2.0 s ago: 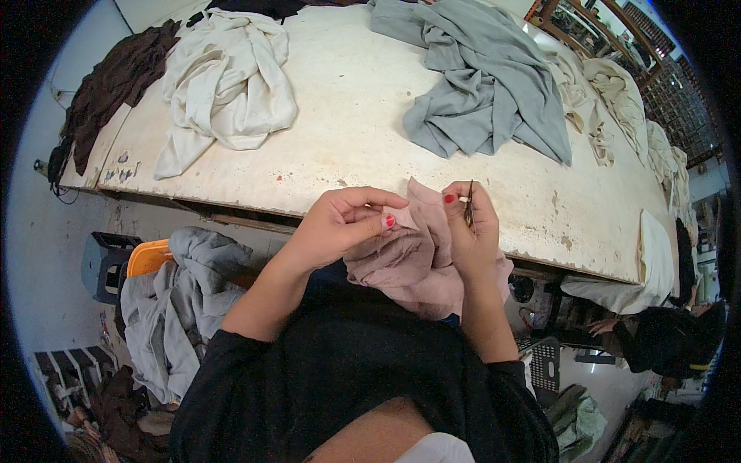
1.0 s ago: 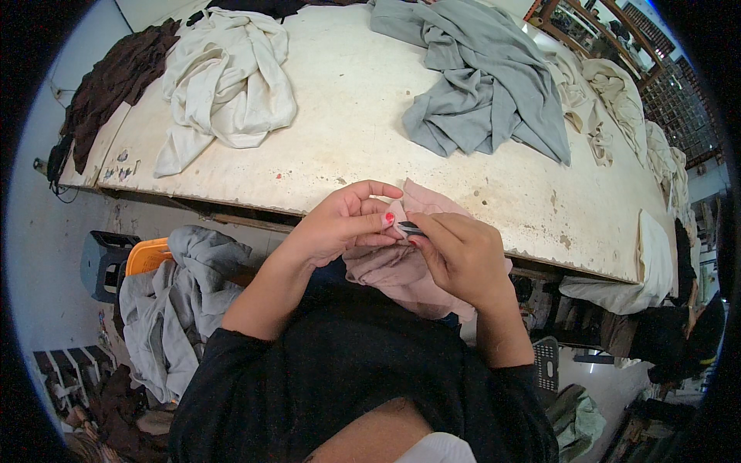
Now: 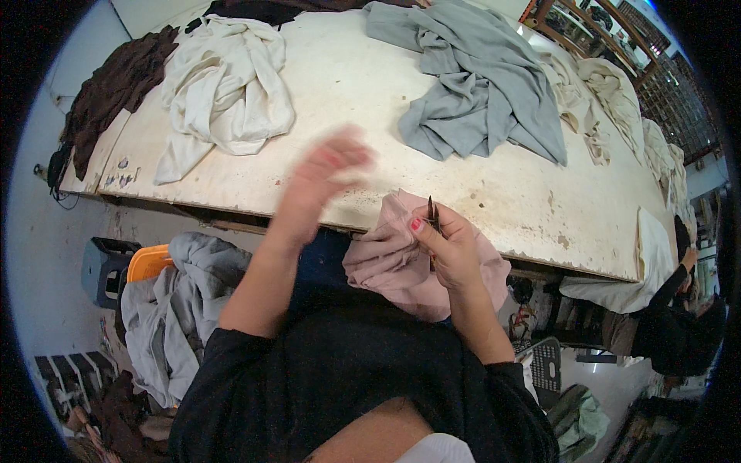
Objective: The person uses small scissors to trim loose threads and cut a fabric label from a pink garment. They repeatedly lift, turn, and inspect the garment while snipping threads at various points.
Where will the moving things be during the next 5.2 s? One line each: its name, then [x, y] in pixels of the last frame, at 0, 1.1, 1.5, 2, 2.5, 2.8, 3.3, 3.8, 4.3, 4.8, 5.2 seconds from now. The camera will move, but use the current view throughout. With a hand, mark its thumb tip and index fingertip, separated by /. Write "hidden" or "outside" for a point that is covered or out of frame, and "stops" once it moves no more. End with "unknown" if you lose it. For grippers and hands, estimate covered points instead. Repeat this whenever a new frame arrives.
pink garment: [408, 260] [422, 246] [421, 252] [451, 250] [488, 179] [626, 249] [418, 152] [399, 221] [413, 233] [403, 229] [401, 230]
small thread scissors: [433, 220] [470, 204] [546, 200] [537, 193] [682, 185] [688, 196] [695, 211] [545, 189] [470, 196] stops
left hand: [337, 157]/[348, 144] [232, 113]/[220, 104] [371, 147]/[379, 163] [437, 241]/[440, 236] [269, 67]/[304, 70] [453, 279]/[457, 270] [90, 91]/[101, 77] [278, 161]/[276, 147] [414, 189]/[417, 181] [279, 91]/[290, 86] [361, 183]/[364, 176]
right hand: [412, 226]/[407, 221] [443, 193]/[432, 192] [528, 204]/[529, 176] [512, 195]/[505, 179] [671, 160]/[661, 137] unknown

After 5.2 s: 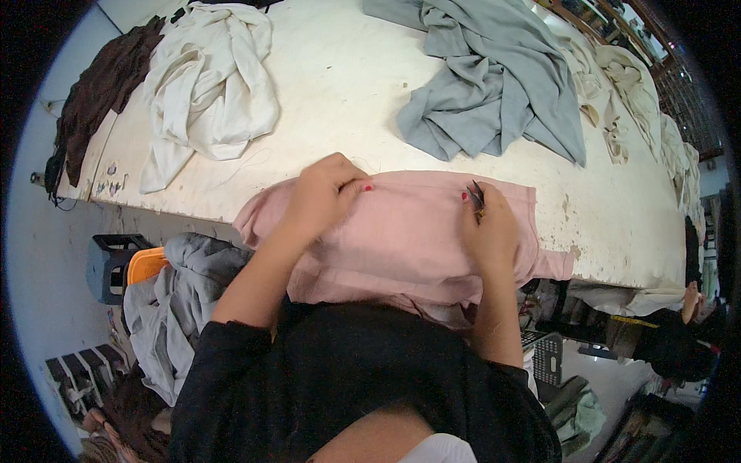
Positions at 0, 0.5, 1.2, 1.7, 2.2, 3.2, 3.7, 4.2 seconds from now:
pink garment: [399, 237] [399, 246] [402, 241] [387, 242] [386, 284] [423, 261] [431, 243] [429, 238]
small thread scissors: [477, 201] [483, 197] [476, 197] [468, 200] [428, 242] [511, 197] [369, 246] [381, 251]
left hand: [356, 185]/[359, 176] [411, 201]/[422, 171] [311, 272]/[313, 271] [277, 207]/[270, 200] [363, 239]/[355, 229] [374, 243]/[402, 209] [354, 246]/[387, 202] [367, 255]/[402, 210]
right hand: [470, 201]/[477, 187] [466, 198]/[479, 188] [453, 203]/[476, 186] [468, 207]/[471, 186] [408, 242]/[408, 208] [493, 198]/[502, 174] [392, 254]/[373, 233] [387, 251]/[379, 265]

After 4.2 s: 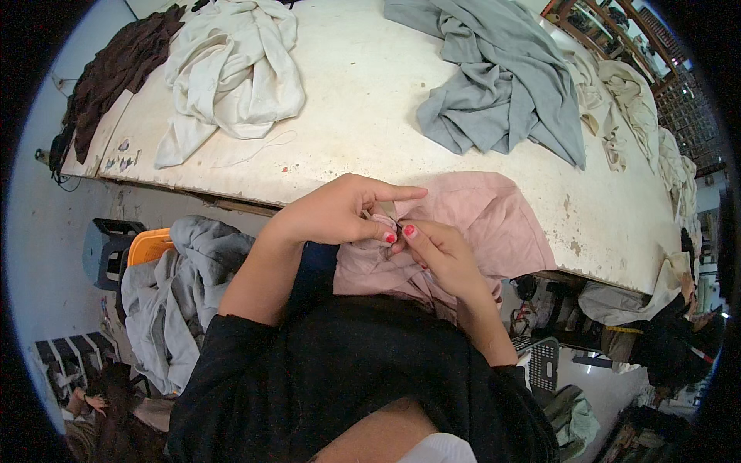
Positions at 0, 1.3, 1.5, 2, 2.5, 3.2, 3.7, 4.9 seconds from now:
pink garment: [446, 220] [445, 240] [426, 250] [426, 252] [426, 248] [421, 257] [421, 257] [426, 253]
small thread scissors: [399, 231] [440, 220] [449, 223] [455, 227] [440, 226] [430, 234] [433, 230] [443, 232]
left hand: [387, 234]/[422, 192] [400, 195]/[394, 147] [402, 205]/[410, 174] [405, 211]/[414, 189] [403, 203]/[406, 187] [404, 206]/[405, 186] [407, 208]/[407, 190] [402, 209]/[402, 195]
right hand: [406, 231]/[395, 246] [404, 219]/[410, 206] [414, 218]/[417, 206] [426, 214]/[425, 211] [438, 237]/[435, 206] [437, 247]/[434, 225] [435, 239]/[435, 215] [447, 238]/[440, 212]

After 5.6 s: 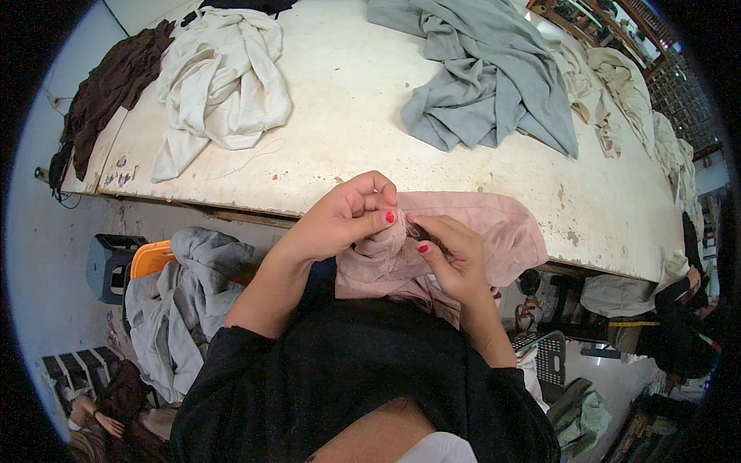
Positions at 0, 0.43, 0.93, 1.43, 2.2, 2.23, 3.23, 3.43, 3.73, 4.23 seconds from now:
small thread scissors: [418, 231] [419, 235] [443, 224] [470, 215] [438, 233] [436, 235] [449, 215] [453, 227] [446, 219] [438, 211]
left hand: [392, 216]/[390, 206] [399, 220]/[396, 210] [398, 222]/[398, 208] [393, 213]/[389, 201] [388, 195]/[376, 178] [389, 195]/[376, 178] [377, 176]/[379, 164] [384, 178]/[377, 170] [390, 180]/[381, 171] [393, 182]/[386, 176]
right hand: [417, 246]/[411, 216] [416, 245]/[413, 223] [432, 221]/[425, 207] [445, 211]/[436, 205] [401, 235]/[411, 211] [404, 232]/[415, 209] [433, 231]/[442, 188] [442, 239]/[455, 193] [443, 233]/[451, 193] [442, 224]/[445, 190]

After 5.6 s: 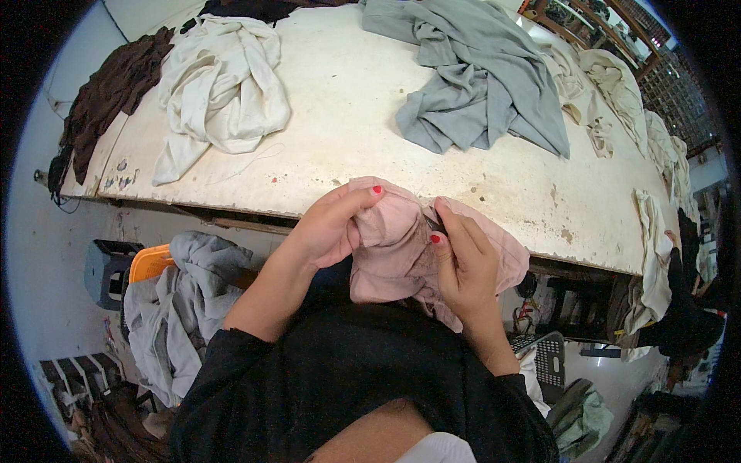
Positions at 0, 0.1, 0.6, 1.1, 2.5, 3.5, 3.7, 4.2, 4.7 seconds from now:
small thread scissors: [438, 222] [433, 220] [428, 219] [429, 216] [457, 221] [454, 203] [457, 202] [466, 194] [433, 235]
left hand: [371, 187]/[395, 190] [375, 190]/[397, 191] [376, 190]/[400, 191] [386, 194]/[407, 192] [384, 196]/[405, 193] [379, 187]/[389, 177] [379, 185]/[390, 179] [387, 195]/[399, 186] [391, 201]/[402, 196]
right hand: [437, 237]/[440, 203] [433, 235]/[436, 203] [430, 232]/[431, 204] [438, 231]/[436, 203] [436, 217]/[442, 192] [430, 219]/[428, 196] [441, 213]/[444, 170] [442, 199]/[438, 184] [437, 252]/[431, 221]

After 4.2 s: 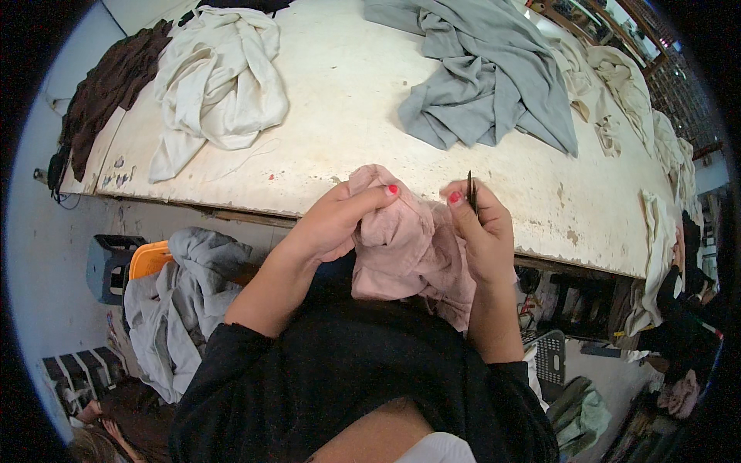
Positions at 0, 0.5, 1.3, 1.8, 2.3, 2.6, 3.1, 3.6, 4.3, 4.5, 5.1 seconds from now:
pink garment: [411, 245] [403, 255] [402, 256] [406, 254] [405, 257] [404, 259] [402, 253] [407, 262] [407, 257] [403, 251] [407, 254]
small thread scissors: [471, 196] [435, 239] [433, 235] [444, 242] [450, 255] [449, 254] [436, 259] [444, 227] [440, 231] [438, 236] [454, 222]
left hand: [388, 195]/[401, 185] [392, 202]/[404, 195] [394, 200]/[405, 193] [395, 201]/[406, 188] [392, 211]/[402, 196] [392, 212]/[407, 206] [382, 196]/[395, 195] [401, 232]/[397, 198] [401, 220]/[398, 197] [395, 214]/[389, 193] [403, 216]/[398, 199]
right hand: [446, 200]/[442, 184] [440, 257]/[434, 224] [442, 247]/[432, 218] [449, 238]/[427, 241] [456, 235]/[429, 248] [451, 234]/[425, 247] [450, 248]/[427, 254] [415, 232]/[419, 212] [437, 239]/[423, 215] [434, 248]/[427, 229] [437, 224]/[438, 203]

